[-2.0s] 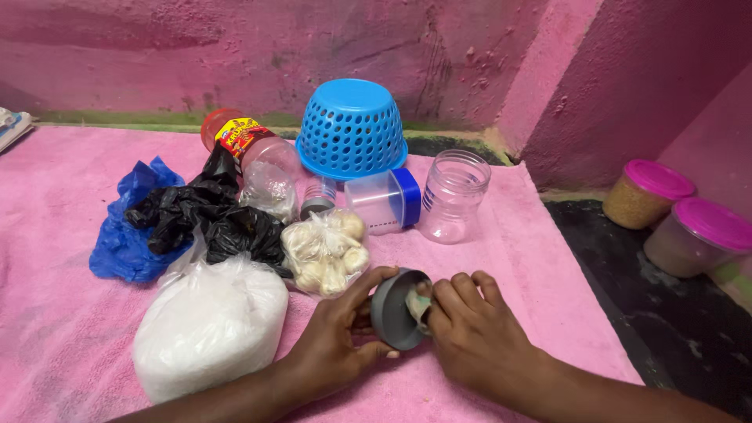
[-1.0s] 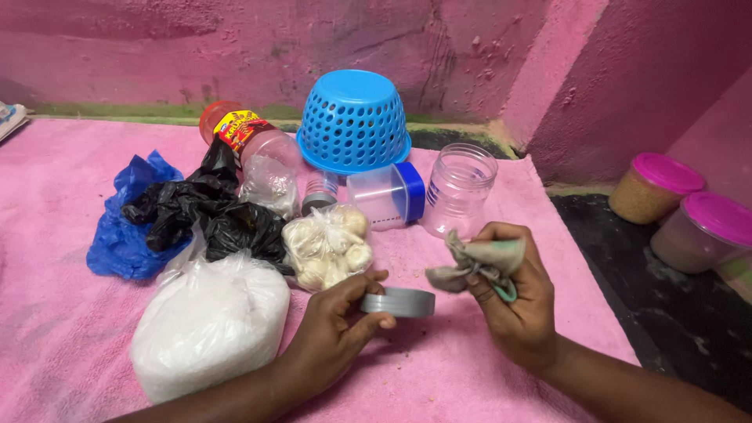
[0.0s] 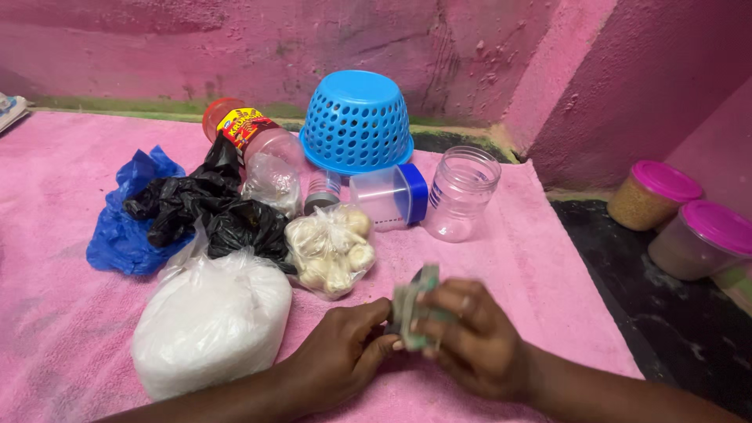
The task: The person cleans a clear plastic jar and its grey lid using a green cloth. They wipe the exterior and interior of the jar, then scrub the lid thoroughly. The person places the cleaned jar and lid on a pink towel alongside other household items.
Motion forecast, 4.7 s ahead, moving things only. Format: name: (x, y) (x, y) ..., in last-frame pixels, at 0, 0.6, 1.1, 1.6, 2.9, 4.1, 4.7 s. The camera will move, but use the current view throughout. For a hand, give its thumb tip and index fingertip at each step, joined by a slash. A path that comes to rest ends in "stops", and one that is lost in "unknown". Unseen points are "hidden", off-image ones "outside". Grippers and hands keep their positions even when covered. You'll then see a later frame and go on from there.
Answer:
grey jar lid: (403, 310) (410, 313) (413, 304) (408, 297) (405, 305) (413, 331) (407, 320)
green cloth: (419, 309) (428, 288) (455, 297) (421, 328) (437, 283) (422, 308) (420, 296)
left hand: (402, 341)/(405, 325) (404, 339)/(402, 324) (402, 340)/(404, 325) (413, 374)/(408, 337) (402, 332)/(402, 314) (404, 347)/(407, 320) (396, 335)/(399, 306)
right hand: (425, 354)/(419, 323) (436, 309)/(435, 289) (439, 273)/(424, 263) (419, 355)/(413, 338) (437, 286)/(428, 258) (428, 313)/(421, 290) (434, 309)/(414, 282)

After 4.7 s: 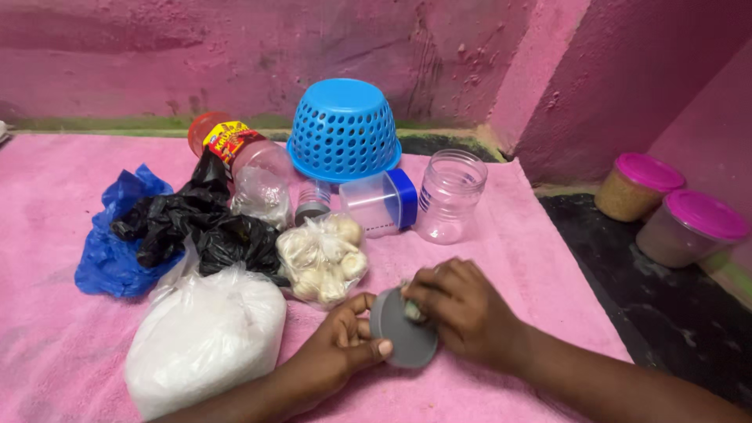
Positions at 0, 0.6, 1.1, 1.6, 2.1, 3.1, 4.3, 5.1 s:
grey jar lid: (403, 328) (395, 303) (395, 308) (405, 317) (402, 330) (417, 340) (460, 308) (499, 311)
green cloth: (414, 304) (422, 291) (433, 289) (429, 293) (418, 314) (500, 269) stops
left hand: (392, 344)/(394, 314) (380, 323)/(378, 286) (394, 339)/(390, 294) (397, 365)/(405, 315) (402, 374)/(402, 331) (397, 376)/(395, 353) (272, 269)/(253, 237) (244, 231)/(247, 210)
right hand: (428, 316)/(407, 290) (432, 298)/(418, 282) (440, 297)/(434, 280) (444, 295)/(421, 273) (424, 328)/(410, 289) (437, 356)/(417, 306) (442, 290)/(445, 271) (453, 244)/(465, 190)

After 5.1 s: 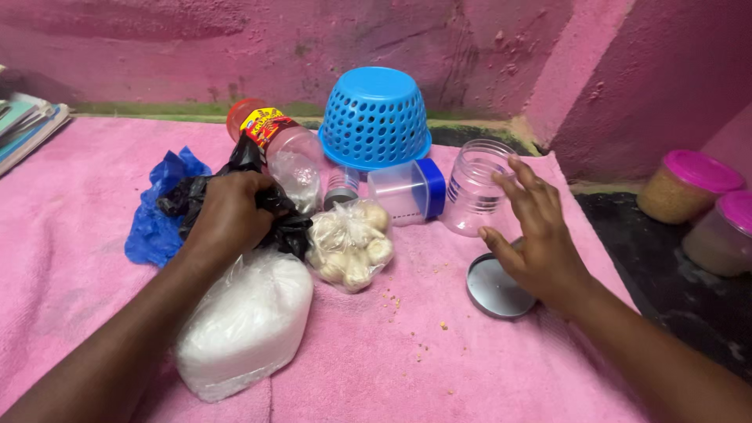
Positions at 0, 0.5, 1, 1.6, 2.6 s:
clear plastic jar: (478, 188) (494, 192) (448, 309) (460, 327) (460, 327)
knotted black plastic bag: (277, 223) (284, 208) (369, 213) (516, 239) (523, 254)
left hand: (275, 210)/(279, 191) (268, 173)/(271, 163) (369, 164)/(369, 156) (510, 195)/(507, 186) (481, 269)/(452, 254)
right hand: (480, 233)/(495, 178) (517, 207)/(514, 191) (492, 306)/(480, 283) (523, 303)/(576, 171) (558, 248)/(532, 206)

